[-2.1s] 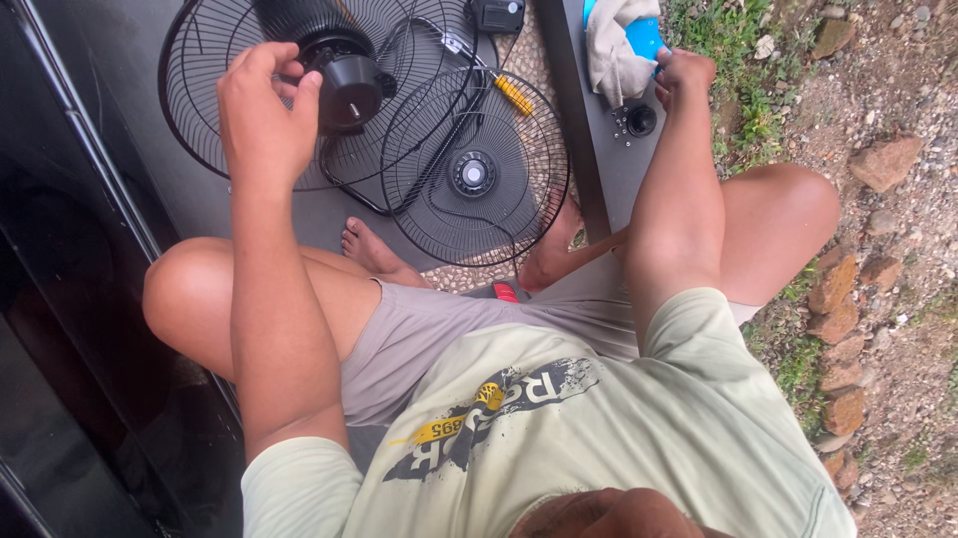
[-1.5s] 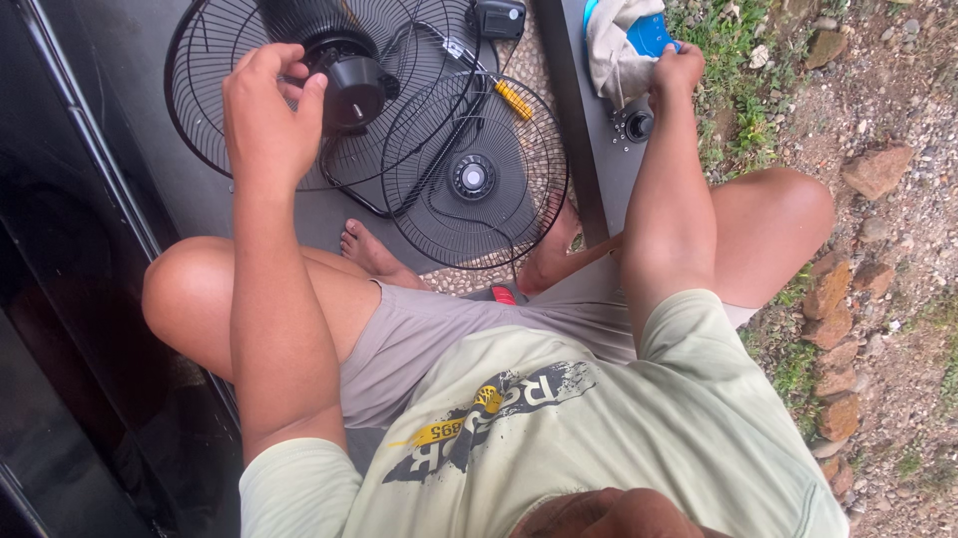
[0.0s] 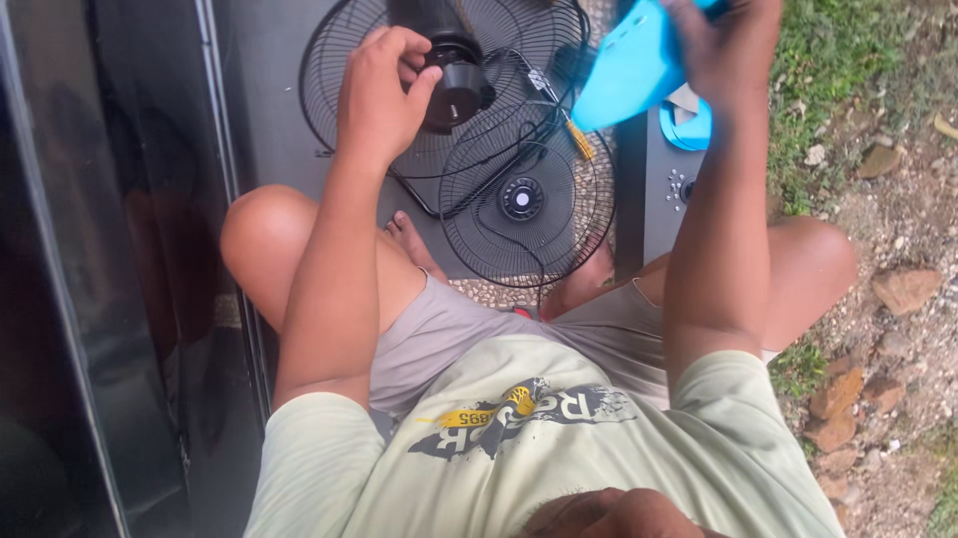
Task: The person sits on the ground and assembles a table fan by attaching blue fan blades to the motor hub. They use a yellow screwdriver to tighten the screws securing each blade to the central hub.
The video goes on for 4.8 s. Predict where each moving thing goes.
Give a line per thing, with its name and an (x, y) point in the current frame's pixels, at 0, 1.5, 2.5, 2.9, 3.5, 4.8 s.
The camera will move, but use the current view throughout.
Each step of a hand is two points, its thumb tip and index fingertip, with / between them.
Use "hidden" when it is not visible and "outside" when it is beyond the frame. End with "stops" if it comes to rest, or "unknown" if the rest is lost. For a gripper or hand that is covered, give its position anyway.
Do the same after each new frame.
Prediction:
blue fan blade: (629, 67) (513, 76) (500, 42) (479, 39) (479, 36) (493, 26)
black fan motor with rear grille and stand: (449, 82) (443, 89) (432, 68) (405, 44) (400, 34) (409, 35)
left hand: (435, 74)/(421, 50) (442, 78)/(433, 59) (439, 80)/(446, 54) (410, 47)/(422, 28) (433, 66)/(419, 21) (423, 42)/(402, 1)
right hand: (679, 11)/outside (518, 59)/(524, 46) (502, 33)/(505, 15) (483, 20)/(488, 5) (483, 20)/(491, 10) outside

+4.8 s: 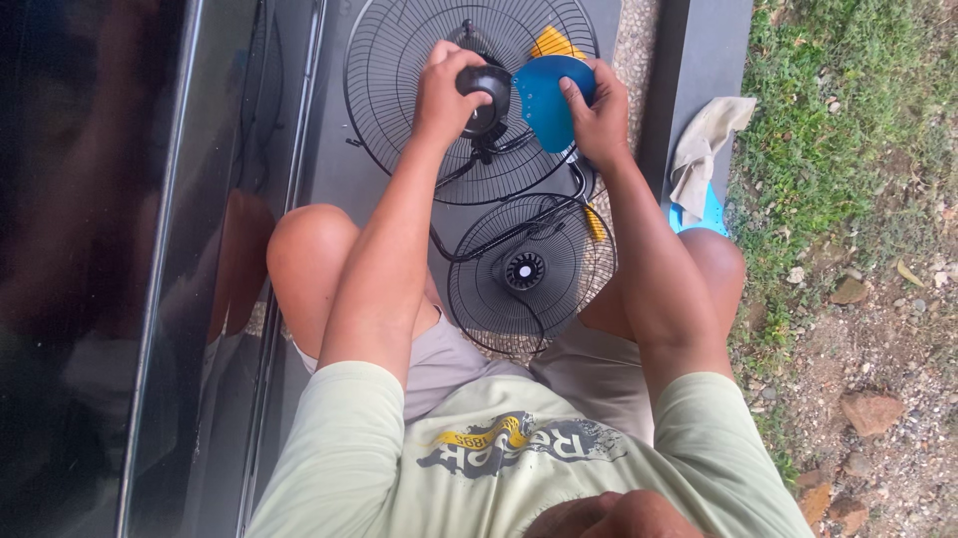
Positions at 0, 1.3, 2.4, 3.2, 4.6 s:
blue fan blade: (551, 99) (541, 104) (537, 102) (523, 101) (533, 127)
left hand: (489, 100)/(481, 66) (482, 78)/(453, 59) (504, 82)/(448, 68) (504, 80)/(449, 73) (499, 125)/(445, 47)
right hand: (562, 79)/(568, 76) (556, 96)/(564, 88) (549, 88)/(562, 79) (523, 109)/(533, 51) (534, 109)/(534, 79)

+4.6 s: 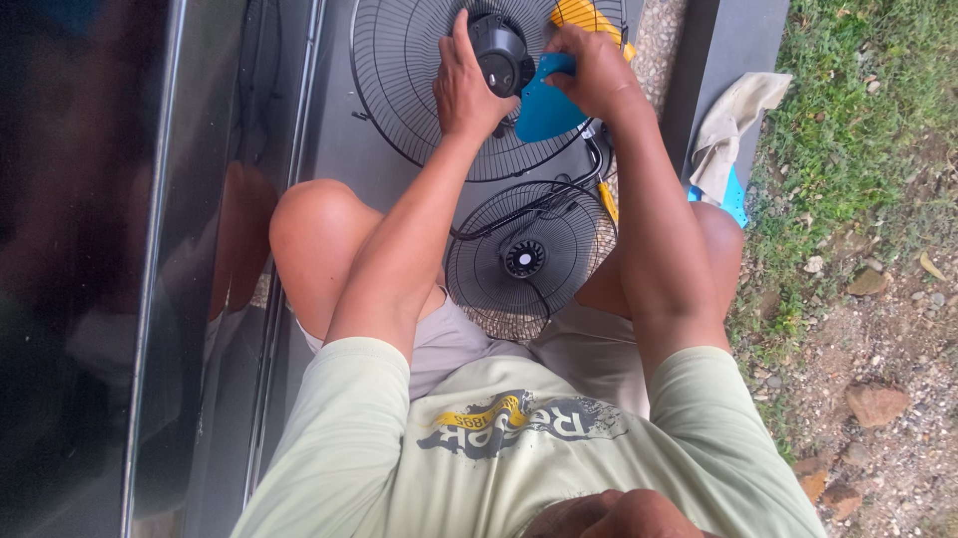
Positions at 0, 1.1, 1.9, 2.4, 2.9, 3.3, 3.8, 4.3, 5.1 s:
left hand: (512, 98)/(460, 10) (509, 98)/(460, 8) (513, 95)/(462, 7) (522, 81)/(475, 14) (520, 79)/(474, 9) (523, 79)/(470, 9) (514, 85)/(462, 30) (524, 92)/(487, 32) (529, 84)/(476, 30)
right hand: (550, 82)/(551, 50) (540, 73)/(551, 49) (534, 63)/(542, 50) (532, 67)/(534, 52) (540, 61)/(539, 51) (560, 46)/(565, 36) (723, 129)/(710, 138) (698, 240)/(702, 242) (704, 260)/(709, 260)

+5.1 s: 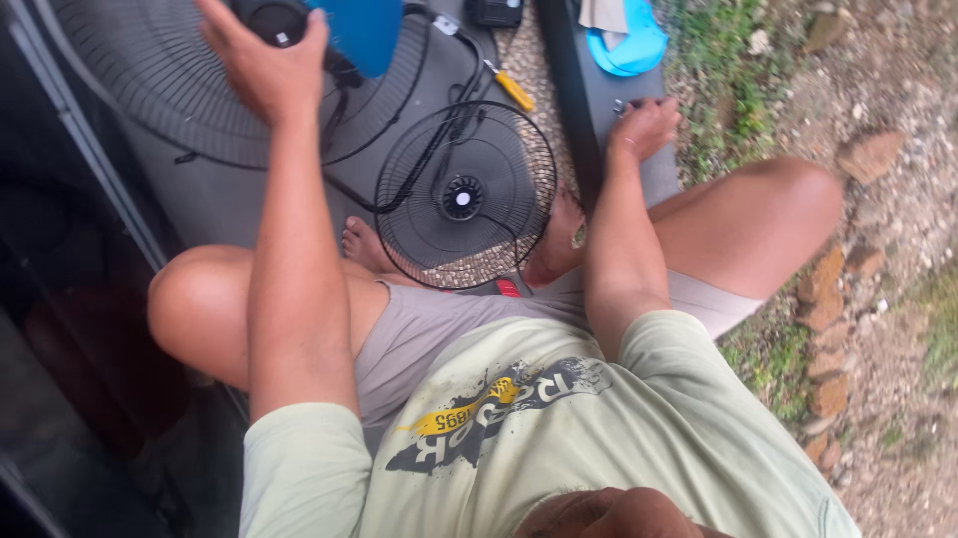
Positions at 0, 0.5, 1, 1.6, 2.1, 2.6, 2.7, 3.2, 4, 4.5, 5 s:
blue fan blade: (361, 27) (353, 22) (344, 18) (313, 45) (313, 37) outside outside outside stops
black fan motor with rear grille and stand: (272, 18) (270, 22) (268, 25) (245, 7) outside stops
small silver screw: hidden hidden (374, 23) (275, 18) outside (315, 11) (326, 11) (320, 15) (303, 3) stops
right hand: (628, 111)/(634, 109) (577, 34)/(580, 38) (371, 20)/(372, 27) (289, 15)/(278, 6) (284, 5)/outside (321, 23)/(319, 3) (329, 21)/(328, 5) (323, 19)/(327, 10) (307, 8)/outside stops

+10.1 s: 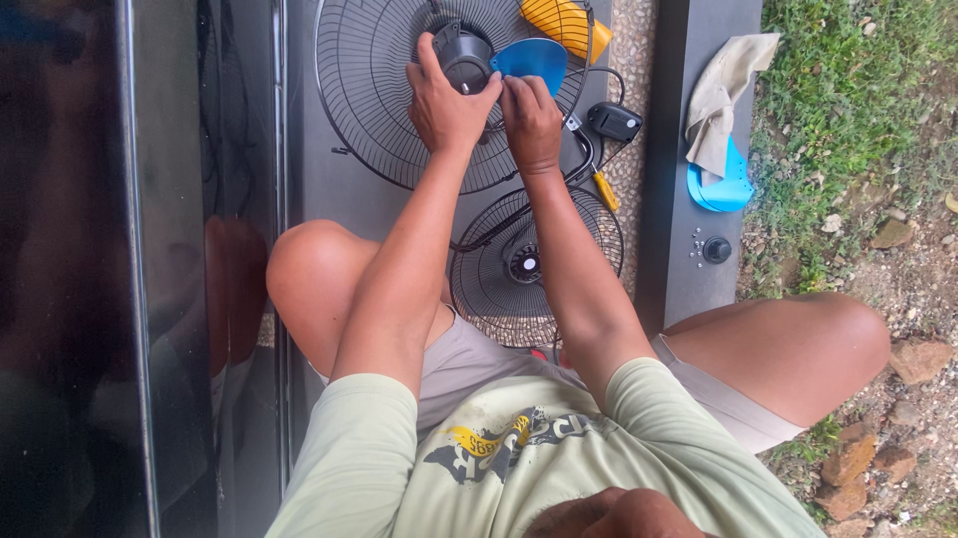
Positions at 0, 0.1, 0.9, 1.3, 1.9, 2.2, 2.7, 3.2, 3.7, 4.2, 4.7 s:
blue fan blade: (531, 63) (532, 63) (532, 62) (532, 66) (518, 84) (524, 85) (522, 93) (527, 94) (528, 84) (534, 70) (532, 72)
small silver screw: hidden hidden hidden hidden hidden hidden hidden (697, 242) (534, 132) (504, 91) (507, 95)
right hand: (503, 88)/(509, 80) (503, 88)/(509, 80) (507, 91)/(509, 83) (505, 81)/(509, 81) (754, 182)/(754, 180) (721, 248)/(728, 245) (703, 261)/(710, 263) (699, 243)/(703, 249) (532, 133)/(533, 134) (505, 99)/(508, 89) (510, 98)/(514, 95)

